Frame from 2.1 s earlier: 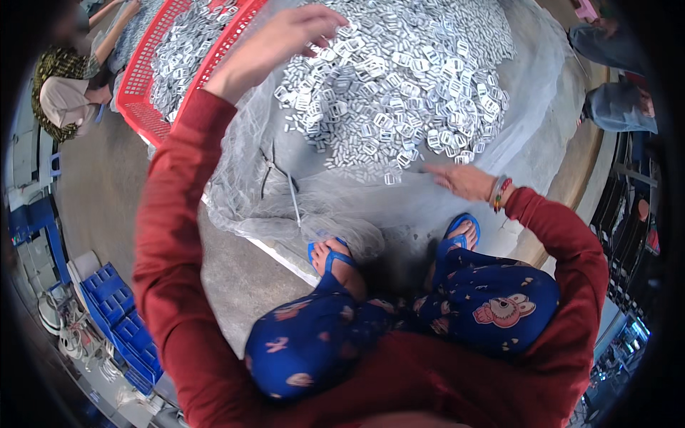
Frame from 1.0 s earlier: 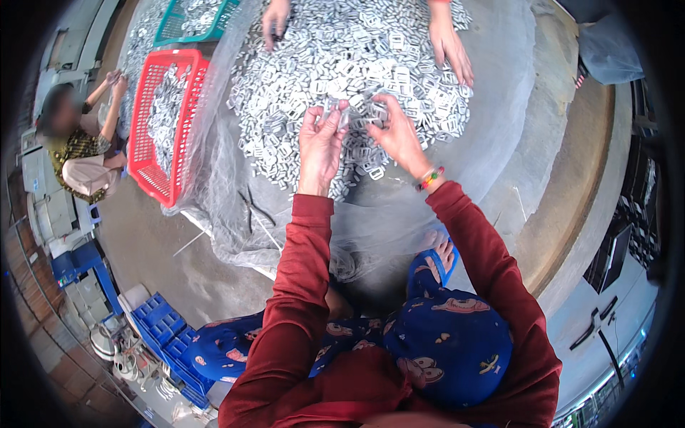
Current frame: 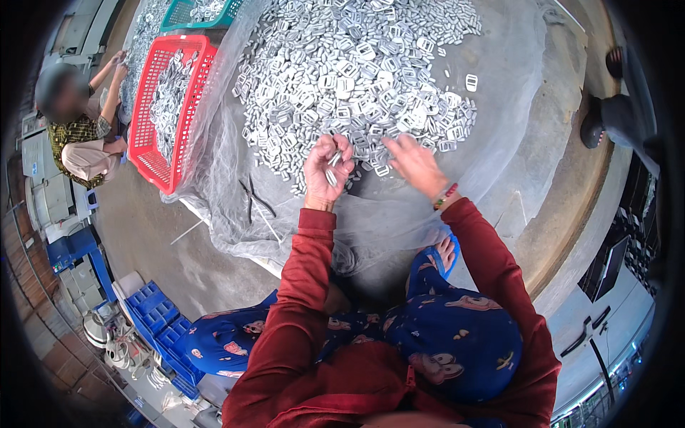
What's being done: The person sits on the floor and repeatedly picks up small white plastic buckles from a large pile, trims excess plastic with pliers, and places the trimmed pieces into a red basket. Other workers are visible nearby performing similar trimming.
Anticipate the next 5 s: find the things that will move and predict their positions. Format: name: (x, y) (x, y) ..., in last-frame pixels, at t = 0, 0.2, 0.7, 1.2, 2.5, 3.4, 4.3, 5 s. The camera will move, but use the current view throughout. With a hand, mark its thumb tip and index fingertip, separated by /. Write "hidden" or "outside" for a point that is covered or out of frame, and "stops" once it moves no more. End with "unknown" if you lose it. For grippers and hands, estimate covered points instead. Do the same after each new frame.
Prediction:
handful of white buckles: (333, 168) (342, 173) (334, 160) (351, 159) (333, 162) (354, 163) hidden hidden
handful of white buckles: hidden (402, 157) (461, 159) (437, 147) (422, 159) (423, 141) hidden hidden
left hand: (331, 134)/(338, 146) (353, 151)/(347, 153) (333, 140)/(337, 142) (366, 154)/(357, 150) (333, 144)/(334, 142) (342, 146)/(353, 133) (220, 102)/(229, 93) (346, 115)/(345, 101)
right hand: (398, 152)/(398, 140) (393, 159)/(394, 152) (468, 126)/(448, 133) (424, 143)/(428, 139) (417, 157)/(410, 144) (423, 138)/(414, 119) (418, 157)/(416, 103) (404, 114)/(399, 93)

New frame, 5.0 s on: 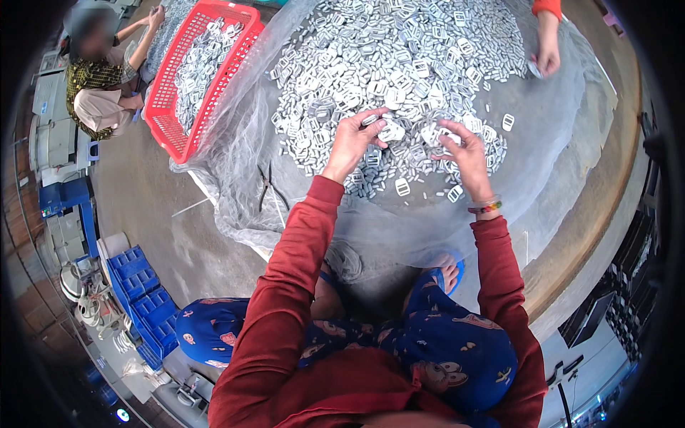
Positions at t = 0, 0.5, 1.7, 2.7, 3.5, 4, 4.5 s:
dark metal pliers: (267, 184) (267, 184) (265, 184) (410, 170) (432, 174) (433, 172) (418, 160)
small bunch of white buckles: (385, 128) (375, 142) hidden hidden hidden hidden hidden
left hand: (385, 128)/(386, 114) (395, 159)/(386, 135) (268, 190)/(263, 184) (424, 176)/(420, 140) (433, 168)/(430, 157) (440, 163)/(436, 156) (440, 157)/(449, 167)
right hand: (440, 141)/(439, 119) (436, 162)/(447, 133) (499, 101)/(491, 80) (453, 136)/(451, 120) (458, 147)/(454, 130) (458, 148)/(452, 130) (464, 140)/(457, 131)

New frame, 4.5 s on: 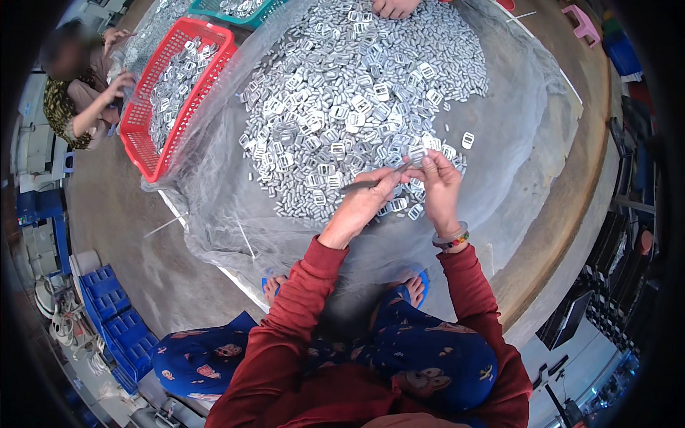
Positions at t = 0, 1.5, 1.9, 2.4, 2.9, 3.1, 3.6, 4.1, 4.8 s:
dark metal pliers: (377, 180) (386, 194) (381, 200) (361, 203) (370, 206) (372, 205) (372, 204) (370, 194) (371, 197)
white plastic buckle: (417, 156) (402, 162) (393, 163) (432, 171) (409, 166) (409, 167) (406, 168) (405, 170) (416, 172)
left hand: (397, 176)/(407, 186) (385, 188)/(380, 184) (382, 192)/(377, 190) (374, 192)/(375, 174) (380, 197)/(380, 183) (381, 197)/(381, 185) (381, 196)/(379, 191) (385, 191)/(388, 195) (393, 188)/(400, 197)
right hand: (422, 159)/(415, 151) (408, 164)/(396, 159) (399, 168)/(387, 162) (426, 189)/(418, 160) (410, 176)/(411, 156) (409, 178)/(411, 157) (410, 179)/(409, 160) (409, 177)/(405, 165) (424, 167)/(412, 163)

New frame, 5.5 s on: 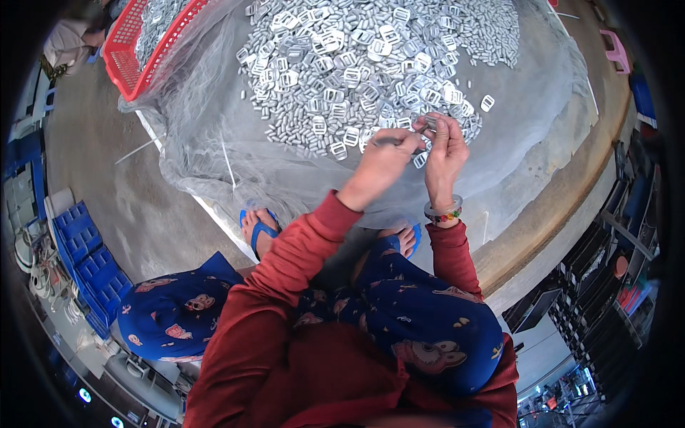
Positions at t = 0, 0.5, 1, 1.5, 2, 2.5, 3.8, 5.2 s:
dark metal pliers: (398, 141) (410, 134) (391, 142) (373, 165) (232, 156) (229, 165) stops
white plastic buckle: (431, 123) (426, 121) (409, 122) (445, 126) (417, 167) (426, 175) hidden hidden
left hand: (418, 135)/(422, 141) (411, 142)/(402, 140) (397, 132)/(388, 133) (377, 164)/(365, 157) (224, 165)/(242, 143) (357, 140)/(361, 123) (338, 154)/(351, 144) (104, 21)/(111, 20)
right hand: (439, 120)/(428, 114) (432, 115)/(421, 113) (426, 119)/(414, 114) (450, 125)/(443, 125) (414, 172)/(422, 159) (424, 162)/(423, 160) (400, 145)/(402, 144) (430, 147)/(432, 134)

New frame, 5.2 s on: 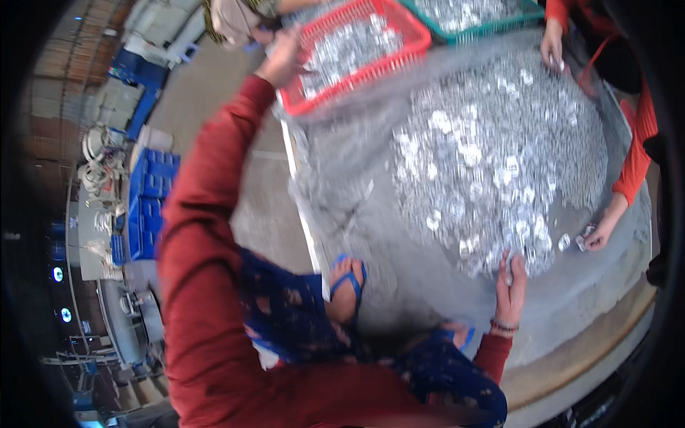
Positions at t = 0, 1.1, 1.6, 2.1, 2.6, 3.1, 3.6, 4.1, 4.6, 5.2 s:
dark metal pliers: (349, 219) (445, 154) (490, 262) (493, 276) (496, 285) (490, 278) (482, 257) (492, 264) (489, 265) (490, 272)
white plastic buckle: (564, 242) (564, 242) (564, 242) (564, 242) (564, 242) (564, 242) (563, 246) (536, 247) (525, 254) (520, 257)
left hand: (311, 36)/(311, 37) (435, 155)/(445, 135) (505, 269)/(513, 249) (508, 271)/(507, 264) (511, 273)/(503, 266) (503, 272)/(497, 265) (493, 261)/(486, 252) (505, 265)/(504, 256) (503, 261)/(511, 250) (498, 266)/(507, 255)
right hand: (510, 265)/(514, 256) (525, 274)/(524, 268) (532, 274)/(533, 265) (527, 275)/(536, 261) (519, 275)/(529, 261) (517, 271)/(517, 257) (568, 251)/(570, 248) (541, 254)/(542, 250) (535, 254)/(529, 256) (527, 255)/(522, 256)

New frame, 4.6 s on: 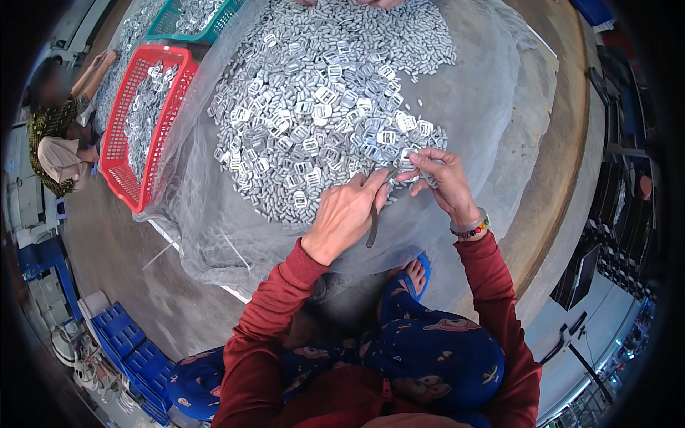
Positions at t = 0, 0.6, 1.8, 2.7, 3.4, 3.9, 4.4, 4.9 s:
dark metal pliers: (376, 201) (384, 204) (376, 205) (361, 205) (352, 202) (370, 207) (366, 202) (373, 209)
white plastic buckle: (408, 159) (405, 164) (402, 165) (383, 176) (403, 168) (392, 172) (402, 168) (381, 175)
left hand: (381, 191)/(382, 173) (383, 196)/(385, 178) (378, 192)/(377, 177) (374, 193)/(372, 188) (368, 192)/(370, 177) (372, 194)/(369, 185) (380, 189)/(373, 194) (377, 191)/(367, 198)
right hand: (412, 155)/(409, 159) (408, 160)/(404, 164) (402, 174)/(399, 161) (395, 178)/(388, 166) (410, 171)/(406, 163) (399, 175)/(400, 164) (408, 170)/(402, 157) (392, 182)/(387, 164)

